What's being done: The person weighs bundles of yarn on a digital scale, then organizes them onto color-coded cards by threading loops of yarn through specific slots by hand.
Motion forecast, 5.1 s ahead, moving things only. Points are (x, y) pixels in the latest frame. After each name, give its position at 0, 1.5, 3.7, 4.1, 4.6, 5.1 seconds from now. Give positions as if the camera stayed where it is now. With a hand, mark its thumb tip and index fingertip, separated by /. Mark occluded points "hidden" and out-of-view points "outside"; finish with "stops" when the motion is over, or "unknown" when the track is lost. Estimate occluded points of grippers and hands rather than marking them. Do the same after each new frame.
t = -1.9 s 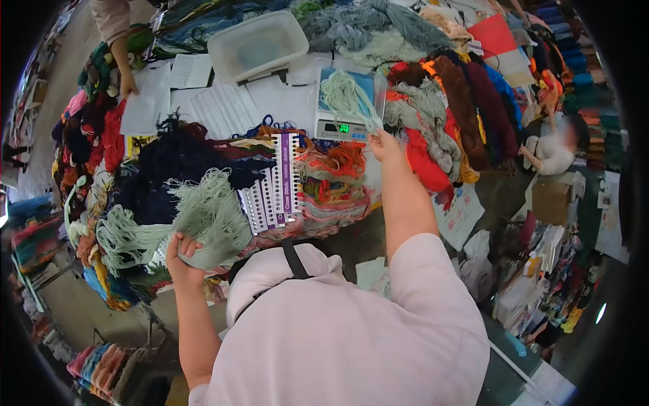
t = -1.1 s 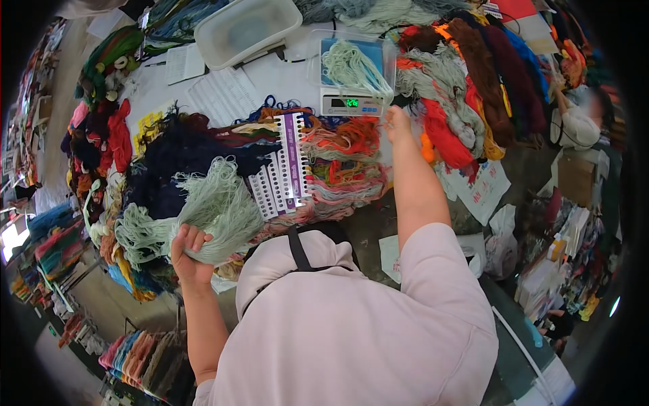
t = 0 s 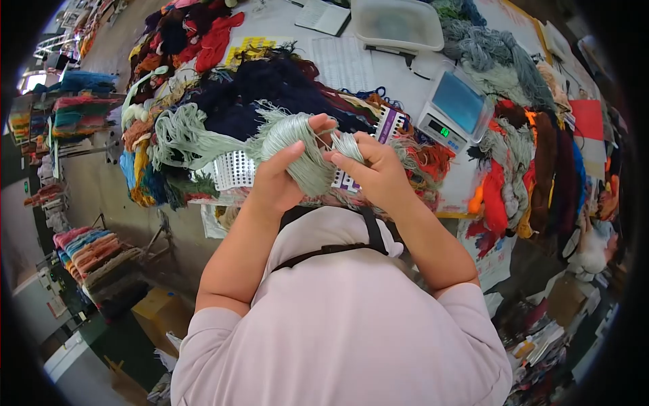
large pale green yarn skein: (274, 144) (258, 157) (290, 139) (306, 130) (326, 127) (316, 124)
small pale green yarn bundle: (350, 148) hidden (534, 92) (460, 105) stops
left hand: (297, 141)/(322, 115) (314, 171)/(327, 123) (276, 136)/(279, 148) (295, 142)/(299, 152) (327, 140)/(330, 145) (316, 143)/(319, 145)

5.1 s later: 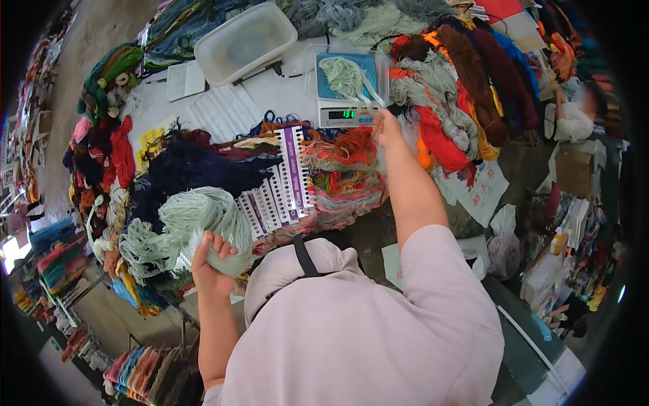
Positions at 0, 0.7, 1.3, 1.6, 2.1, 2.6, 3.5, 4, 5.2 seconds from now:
large pale green yarn skein: (196, 223) (140, 284) (143, 303) (146, 297) (151, 286) (147, 282) (143, 264) (178, 250) (202, 228)
small pale green yarn bundle: (348, 79) (215, 170) (200, 209) (195, 227) (187, 254) (184, 240) (460, 137) (447, 19) (351, 75)
left hand: (206, 238)/(209, 237) (138, 285)/(126, 226) (141, 305)/(142, 246) (169, 304)/(161, 251) (178, 292)/(162, 250) (172, 288)/(167, 239) (88, 296)/(86, 287) (146, 252)/(153, 260) (200, 235)/(205, 236)
right hand: (381, 108)/(379, 111) (175, 223)/(188, 217) (189, 282)/(184, 274) (195, 281)/(194, 275) (185, 274)/(184, 266) (189, 262)/(197, 266) (535, 99)/(529, 96) unknown

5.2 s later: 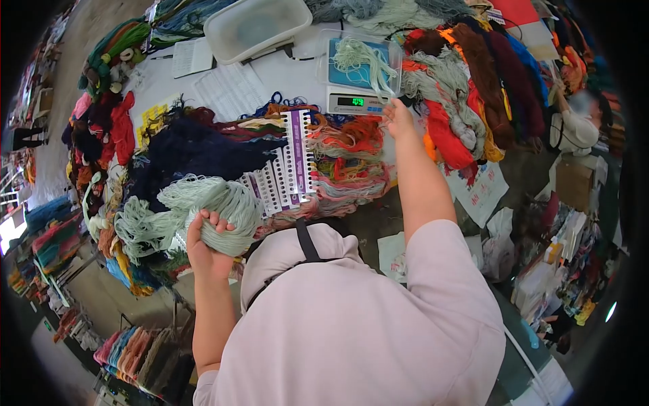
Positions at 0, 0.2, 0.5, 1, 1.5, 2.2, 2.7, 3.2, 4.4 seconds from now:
large pale green yarn skein: (203, 208) (201, 211) (169, 228) (155, 251) (150, 260) (201, 215) (200, 210) (203, 211) (209, 211)
small pale green yarn bundle: (363, 63) (362, 64) (325, 83) (213, 208) (210, 209) hidden outside (353, 64) (352, 67)
left hand: (200, 215)/(205, 217) (199, 219)/(205, 215) (182, 222)/(197, 188) (168, 245)/(181, 207) (182, 264)/(182, 220) (192, 220)/(196, 226) (191, 224)/(196, 229) (181, 222)/(186, 227) (191, 217)/(197, 215)
right hand: (392, 98)/(390, 100) (388, 96)/(386, 100) (293, 123)/(288, 123) (203, 235)/(208, 230) (200, 238)/(205, 236) unknown

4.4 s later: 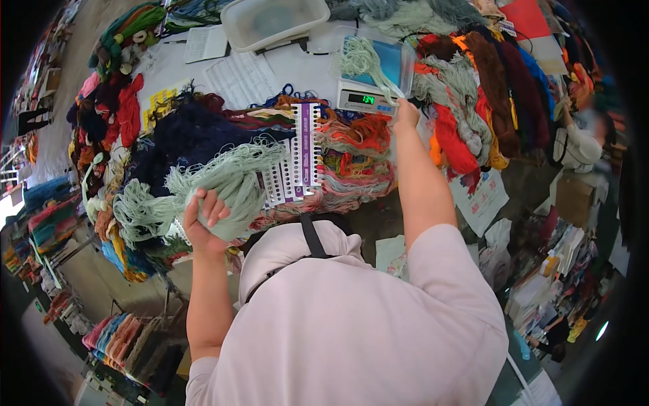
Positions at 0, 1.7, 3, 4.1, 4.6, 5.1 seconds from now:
large pale green yarn skein: (215, 193) (142, 243) (165, 208) (167, 210) (158, 210) (159, 210)
small pale green yarn bundle: (365, 65) (352, 132) (251, 178) (237, 185) (225, 188) (217, 187)
left hand: (195, 197)/(202, 196) (94, 269)/(84, 252) (211, 191)/(213, 194) (211, 192)/(212, 194) (177, 203)/(178, 199) (183, 203)/(182, 197)
right hand: (398, 97)/(397, 99) (472, 122)/(461, 117) (210, 188)/(214, 190) (210, 198)/(209, 190) (207, 200)/(207, 187) (217, 190)/(213, 186)

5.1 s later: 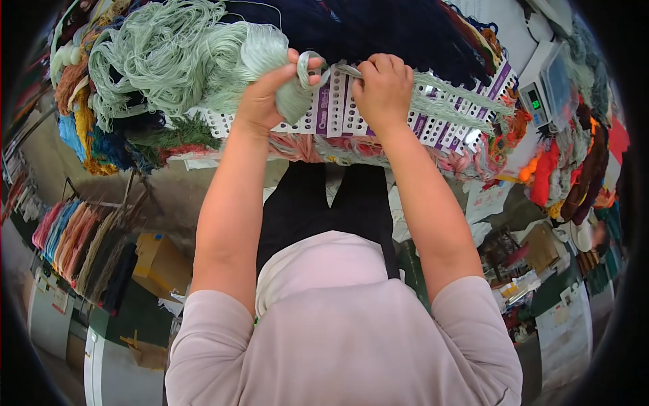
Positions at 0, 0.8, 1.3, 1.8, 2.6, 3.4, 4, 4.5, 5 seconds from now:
large pale green yarn skein: (213, 63) (222, 59) (200, 70) (187, 74) (97, 96) (48, 223) (138, 75) (222, 72) (223, 70)
small pale green yarn bundle: (406, 86) (355, 72) (309, 73) (279, 68) outside stops
small pale green yarn bundle: hidden hidden hidden hidden hidden (263, 94) (566, 154) (457, 96) (448, 94)
left hand: (290, 69)/(293, 57) (315, 76)/(305, 61) (229, 95)/(228, 95) (160, 96)/(163, 107) (54, 114)/(53, 97) (57, 224)/(34, 170) (100, 67)/(104, 54) (361, 73)/(357, 76) (354, 69)/(352, 67)
right hand: (364, 78)/(365, 69) (353, 73)/(356, 65) (373, 51)/(376, 51) (350, 67)/(356, 58) (367, 64)/(368, 62) (284, 126)/(285, 116) (588, 199)/(587, 178) (368, 68)/(368, 70) (359, 83)/(364, 73)

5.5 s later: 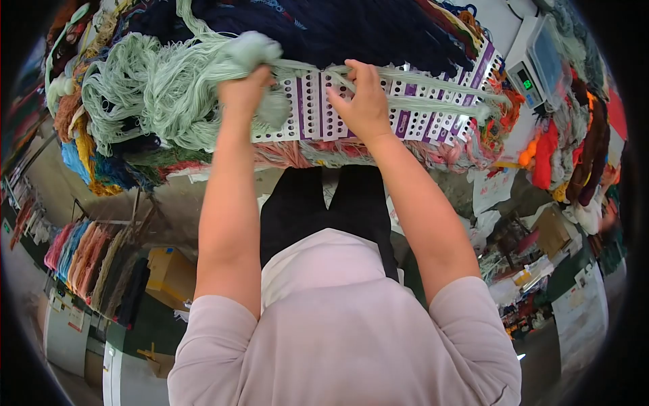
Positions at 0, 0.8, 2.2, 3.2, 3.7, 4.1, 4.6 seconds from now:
large pale green yarn skein: (198, 91) (223, 81) (190, 87) (129, 116) (144, 188) (135, 110) (203, 91)
small pale green yarn bundle: (406, 89) (412, 86) (286, 76) (224, 17) stops
small pale green yarn bundle: hidden hidden hidden hidden (402, 117) (576, 189) (458, 92)
left hand: (264, 67)/(266, 61) (335, 90)/(333, 76) (193, 95)/(194, 100) (77, 100)/(88, 69) (133, 232)/(201, 47) (72, 132)/(70, 121) (343, 78)/(336, 73)
right hand: (334, 88)/(351, 66) (352, 88)/(353, 58) (349, 67)/(352, 60) (388, 77)/(379, 81) (458, 155)/(436, 155) (607, 241)/(609, 218) (362, 63)/(361, 69)

